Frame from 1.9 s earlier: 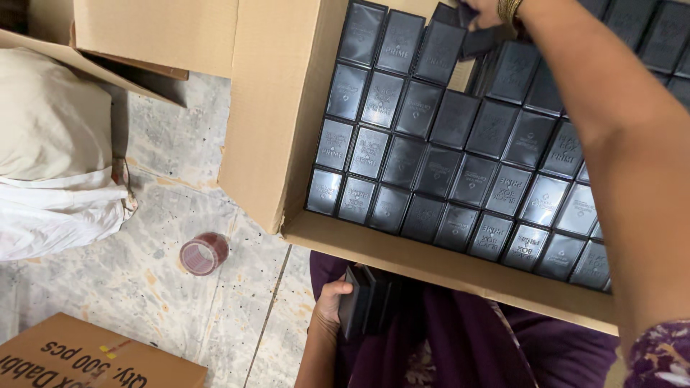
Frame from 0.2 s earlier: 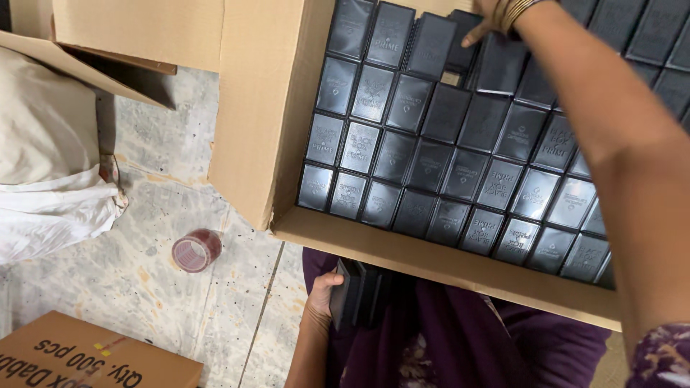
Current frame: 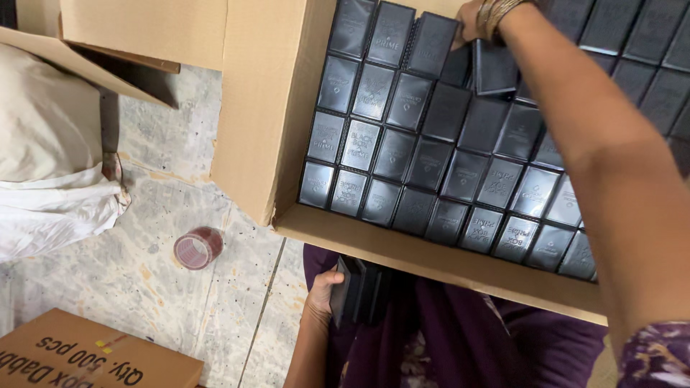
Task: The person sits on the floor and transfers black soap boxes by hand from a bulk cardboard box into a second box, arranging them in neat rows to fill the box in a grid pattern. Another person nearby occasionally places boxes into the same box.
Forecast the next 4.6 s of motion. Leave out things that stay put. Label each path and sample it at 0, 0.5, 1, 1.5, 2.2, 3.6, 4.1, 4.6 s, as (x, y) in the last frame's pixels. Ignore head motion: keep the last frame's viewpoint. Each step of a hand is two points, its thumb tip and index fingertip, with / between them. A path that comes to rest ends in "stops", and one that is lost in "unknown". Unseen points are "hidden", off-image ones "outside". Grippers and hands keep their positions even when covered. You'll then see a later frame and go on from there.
black soap box stack: (496, 67) (496, 64) (503, 82) stops
black soap box stack: (371, 292) (370, 303) (380, 259) (401, 246) (438, 218) (481, 35) (475, 65) (475, 65)
black soap box stack: (348, 293) (345, 318) (361, 293) (360, 253) (359, 217) (290, 200) (324, 199) (422, 148)
left hand: (339, 277)/(361, 256) (336, 291)/(376, 263) (356, 239)/(340, 186) (357, 217)/(338, 193) (345, 183)/(313, 166) (307, 174)/(279, 158) (303, 155)/(281, 141) (325, 218)/(325, 212)
right hand: (437, 54)/(451, 30) (488, 21)/(508, 24) (380, 277)/(387, 194) (371, 254)/(413, 190) (406, 230)/(447, 162) (453, 37)/outside (329, 209)/(328, 159) (398, 153)/(398, 119)

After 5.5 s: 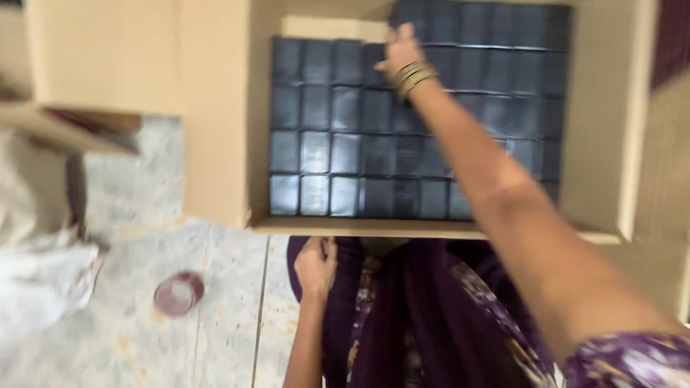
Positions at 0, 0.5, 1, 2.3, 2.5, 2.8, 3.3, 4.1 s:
black soap box stack: (376, 65) (443, 123) (443, 123) (443, 123) (443, 123) (443, 123) (443, 123) hidden
black soap box stack: hidden hidden hidden outside outside (546, 382) (517, 298) (468, 316)
left hand: (329, 238)/(325, 241) (335, 231)/(332, 228) (452, 259)/(451, 256) (505, 297)/(503, 290) (583, 352)/(592, 298) (585, 384)/(593, 337) (535, 284)/(532, 276) (472, 303)/(476, 286)
right hand: (370, 67)/(378, 49) (565, 259)/(566, 249) (646, 288)/outside outside outside (661, 355)/outside (667, 312)/outside (537, 348)/(533, 349)

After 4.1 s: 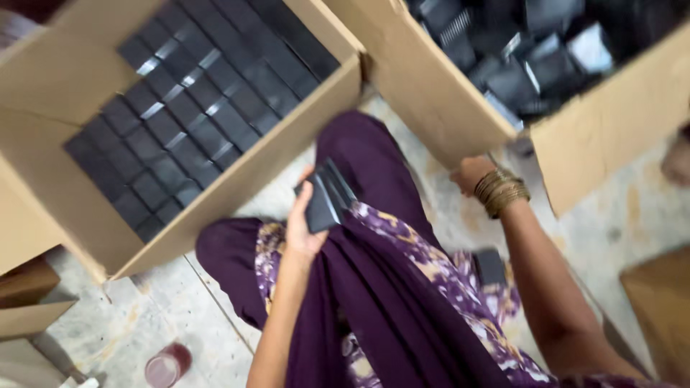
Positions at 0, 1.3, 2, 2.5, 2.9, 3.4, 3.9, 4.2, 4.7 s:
black soap box stack: (326, 197) (314, 187) (378, 162) (373, 174) (265, 133) (110, 241) stops
left hand: (307, 185)/(314, 171) (286, 182)/(303, 160) (350, 153)/(350, 128) (329, 153)/(357, 132) (222, 257)/(199, 271) (237, 301)/(206, 313) (202, 311)/(181, 325) (219, 299)/(213, 315) (178, 263)/(168, 267)
right hand: (453, 175)/(457, 179) (499, 99)/(535, 41) (379, 169)/(397, 129) (378, 222)/(387, 134) (279, 161)/(265, 81) (101, 245)/(136, 241) (126, 242)/(150, 189) (301, 142)/(291, 130) (506, 24)/outside

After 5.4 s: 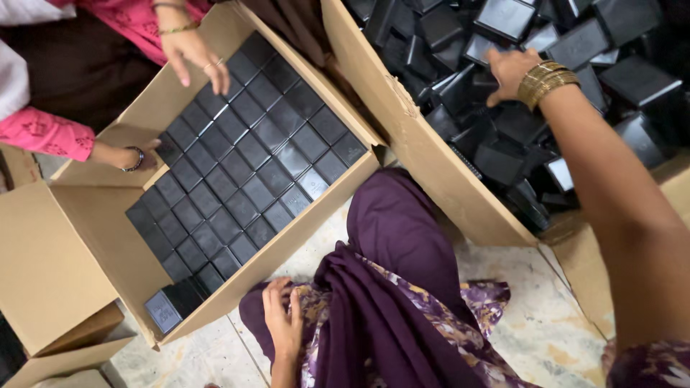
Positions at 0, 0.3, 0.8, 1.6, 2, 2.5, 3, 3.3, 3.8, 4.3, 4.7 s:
black soap box stack: hidden (455, 96) (447, 158) (357, 283) (357, 265) (403, 257) (399, 260) (234, 223) (189, 289) (181, 301) (181, 301)
left hand: (295, 291)/(288, 279) (296, 287)/(289, 276) (357, 262)/(339, 212) (324, 258)/(356, 238) (328, 248)/(345, 231) (365, 233)/(384, 207) (356, 231)/(373, 204) (286, 303)/(257, 305) (284, 300)/(257, 305) (278, 304)/(251, 305) (279, 300)/(249, 299)
right hand: (485, 106)/(476, 58) (472, 124)/(443, 74) (431, 182)/(464, 124) unknown

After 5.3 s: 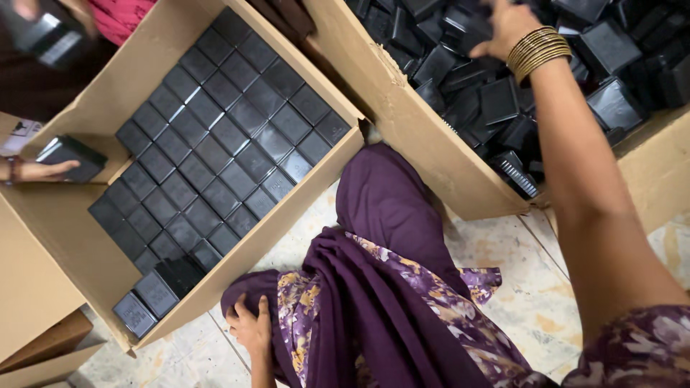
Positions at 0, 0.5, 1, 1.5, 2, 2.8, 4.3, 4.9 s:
black soap box stack: hidden hidden (469, 121) (470, 121) (383, 213) (315, 267) (391, 234) (201, 207)
left hand: (265, 294)/(240, 291) (269, 291)/(249, 282) (276, 270)/(258, 259) (272, 271)/(262, 260) (394, 241)/(347, 166) (294, 260)/(295, 234) (353, 206)/(376, 180) (273, 288)/(238, 296)
right hand: (472, 56)/(486, 12) (465, 96)/(489, 49) (481, 132)/(459, 101) (473, 140)/(475, 95) (384, 252)/(405, 173) (528, 66)/(561, 34) (397, 276)/(416, 185) (231, 206)/(224, 144)

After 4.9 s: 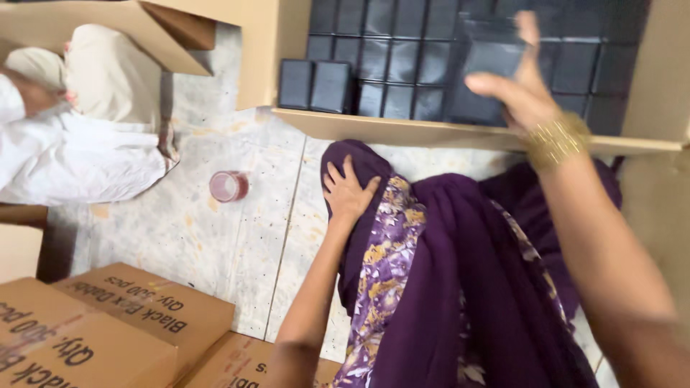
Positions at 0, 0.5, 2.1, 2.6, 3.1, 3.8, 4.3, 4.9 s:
black soap box stack: (485, 70) (359, 90) (379, 97) stops
black soap box stack: hidden hidden hidden hidden outside outside (473, 211) (486, 200)
left hand: (378, 176)/(347, 152) (376, 172)/(346, 152) (366, 85)/(351, 58) unknown
right hand: (472, 90)/(521, 25) (348, 87)/(375, 98) outside outside outside outside outside (666, 233)/outside

